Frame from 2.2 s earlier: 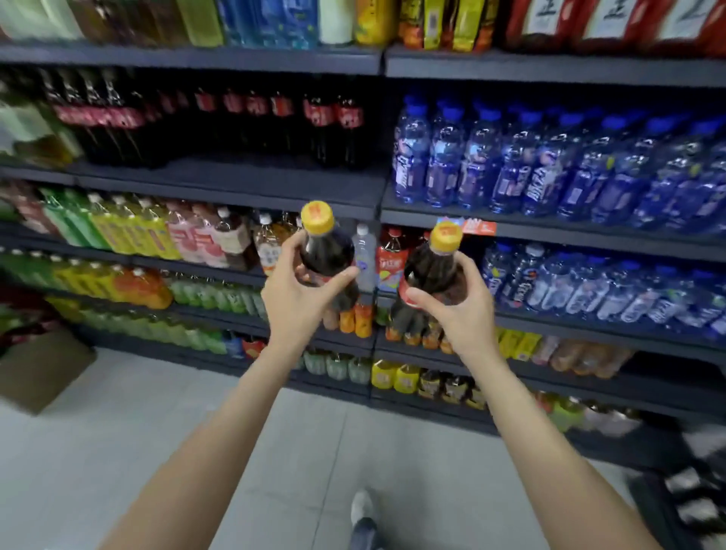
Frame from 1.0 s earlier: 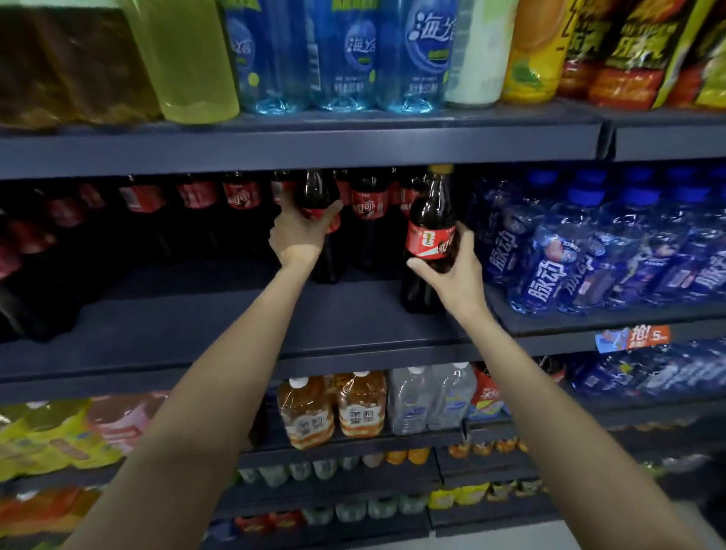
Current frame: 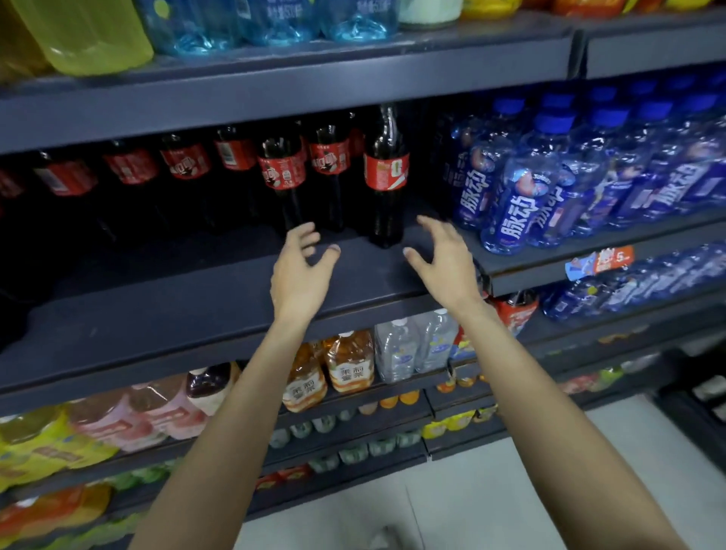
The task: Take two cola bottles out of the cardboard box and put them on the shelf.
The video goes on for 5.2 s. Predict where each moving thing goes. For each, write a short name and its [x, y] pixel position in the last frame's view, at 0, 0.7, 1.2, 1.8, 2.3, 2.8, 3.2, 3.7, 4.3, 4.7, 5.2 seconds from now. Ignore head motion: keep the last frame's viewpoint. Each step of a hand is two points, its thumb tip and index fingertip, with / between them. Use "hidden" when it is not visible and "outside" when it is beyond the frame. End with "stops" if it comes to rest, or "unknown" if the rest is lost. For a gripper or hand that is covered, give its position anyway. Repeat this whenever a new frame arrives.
yellow-capped cola bottle: hidden hidden hidden hidden hidden hidden hidden outside outside [490, 395] [110, 293]
left hand: [334, 243]/[313, 222] outside outside outside unknown
right hand: [408, 247]/[420, 217] outside outside unknown

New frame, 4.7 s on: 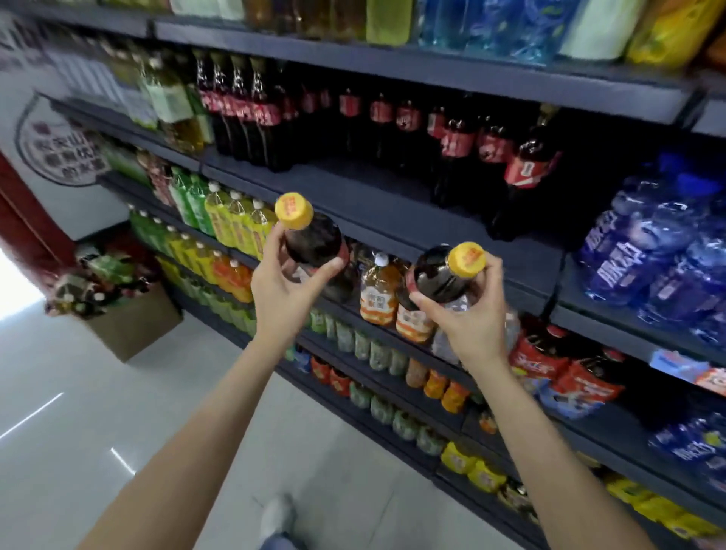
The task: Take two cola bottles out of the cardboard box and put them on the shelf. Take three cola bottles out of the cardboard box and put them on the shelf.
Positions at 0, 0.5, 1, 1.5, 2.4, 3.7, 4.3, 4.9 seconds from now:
yellow-capped cola bottle: [316, 246] [274, 129] [290, 128] [373, 139] [431, 138] hidden hidden hidden
yellow-capped cola bottle: [440, 281] [328, 150] [340, 142] [426, 161] [477, 164] hidden hidden hidden
left hand: [338, 258]/[300, 227] [290, 135]/[272, 116] [305, 144]/[287, 114] [382, 152]/[372, 129] [437, 152]/[422, 128] outside unknown
right hand: [409, 296]/[455, 260] [311, 157]/[343, 140] [317, 161]/[358, 136] [401, 174]/[445, 167] [461, 178]/[502, 168] unknown

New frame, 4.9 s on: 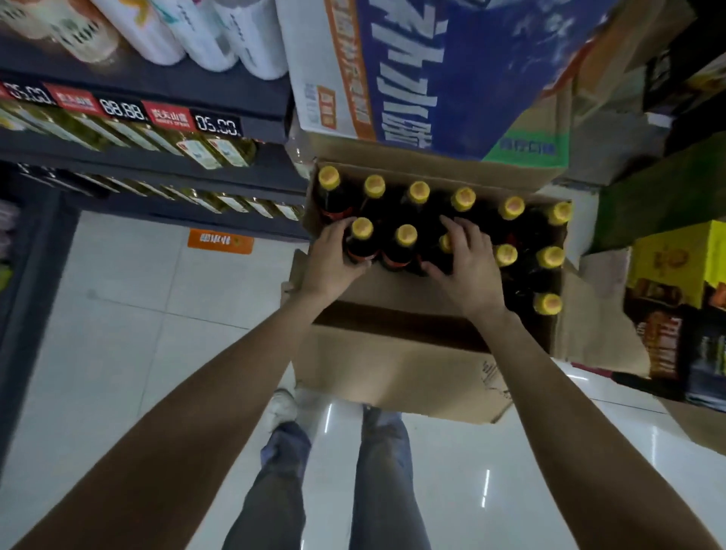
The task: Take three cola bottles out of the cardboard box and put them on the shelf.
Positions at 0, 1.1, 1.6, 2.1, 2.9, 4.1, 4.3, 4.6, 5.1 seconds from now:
yellow-capped cola bottle: [361, 239] [346, 249] outside hidden hidden hidden hidden hidden hidden
yellow-capped cola bottle: [400, 246] [392, 247] [224, 322] outside hidden hidden hidden hidden hidden
yellow-capped cola bottle: [441, 252] hidden [289, 371] outside hidden hidden hidden hidden hidden
left hand: [369, 261]/[352, 222] [366, 251]/[358, 229] outside unknown
right hand: [427, 261]/[447, 217] [392, 250]/[404, 230] [136, 335]/[178, 267] outside unknown

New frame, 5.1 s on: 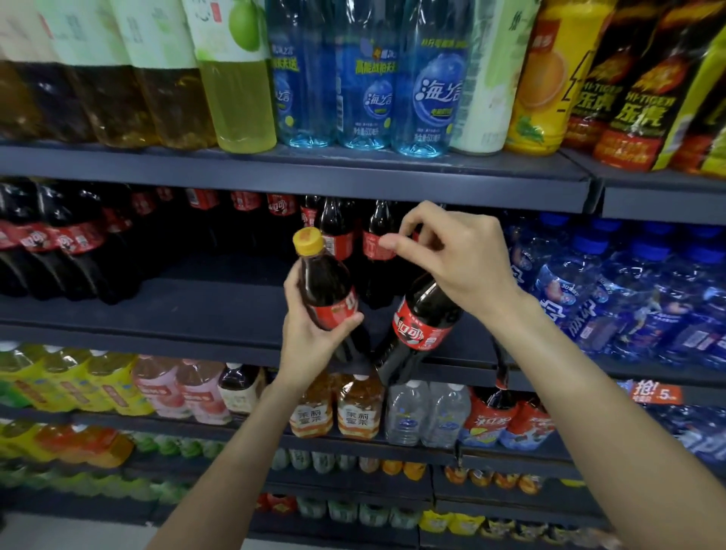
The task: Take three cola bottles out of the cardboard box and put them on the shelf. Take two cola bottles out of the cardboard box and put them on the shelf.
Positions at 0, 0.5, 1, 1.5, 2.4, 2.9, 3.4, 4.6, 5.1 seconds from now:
yellow-capped cola bottle: [330, 297] [350, 264] stops
yellow-capped cola bottle: [420, 324] [417, 300] [415, 300] [429, 286] [477, 249] [471, 240] stops
left hand: [361, 317]/[310, 260] [378, 280]/[324, 229] [431, 321]/[396, 260] [442, 308]/[413, 250] [368, 307]/[327, 264] [365, 306]/[326, 266] [408, 389]/[407, 356] unknown
right hand: [384, 231]/[406, 227] [385, 212]/[410, 232] [405, 200]/[412, 229] [404, 335]/[447, 274] [452, 288]/[496, 258] [454, 286]/[490, 255] [481, 384]/[487, 351] unknown

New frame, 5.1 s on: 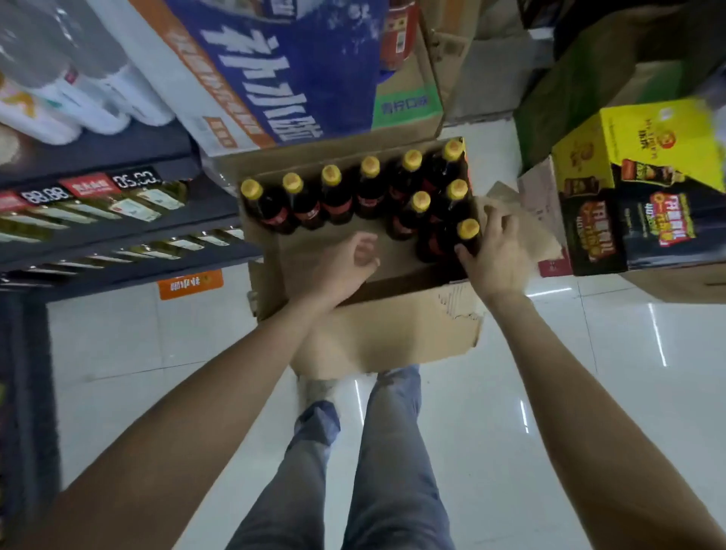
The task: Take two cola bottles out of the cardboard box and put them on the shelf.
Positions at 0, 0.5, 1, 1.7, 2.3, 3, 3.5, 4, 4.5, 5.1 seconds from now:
yellow-capped cola bottle: [410, 215] [411, 217] [352, 243] outside hidden hidden hidden hidden hidden hidden
yellow-capped cola bottle: [456, 240] [447, 244] [436, 225] outside outside hidden hidden hidden hidden hidden
left hand: [378, 259]/[376, 238] [423, 232]/[403, 201] [377, 247]/[334, 225] outside unknown
right hand: [459, 247]/[488, 215] [449, 258]/[455, 221] [422, 235]/[434, 208] outside unknown

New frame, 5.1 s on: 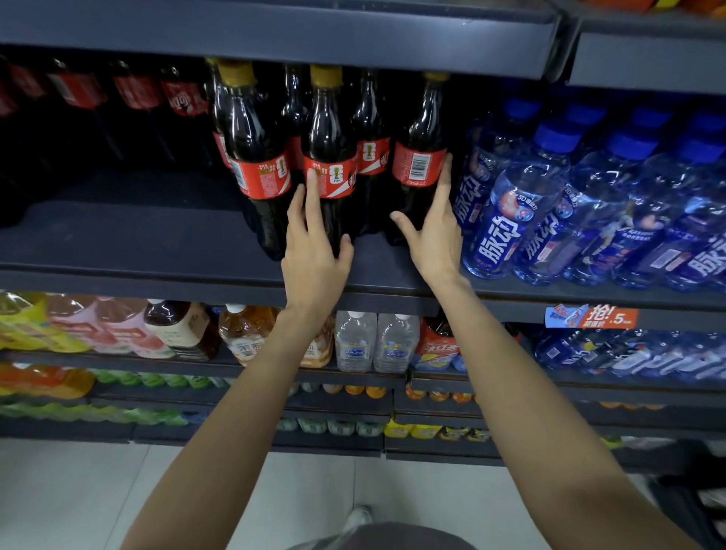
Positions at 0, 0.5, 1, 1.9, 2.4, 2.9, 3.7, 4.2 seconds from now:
left hand: [346, 231]/[308, 173] [383, 271]/[380, 251] outside unknown
right hand: [394, 210]/[451, 161] [443, 256]/[458, 215] outside unknown

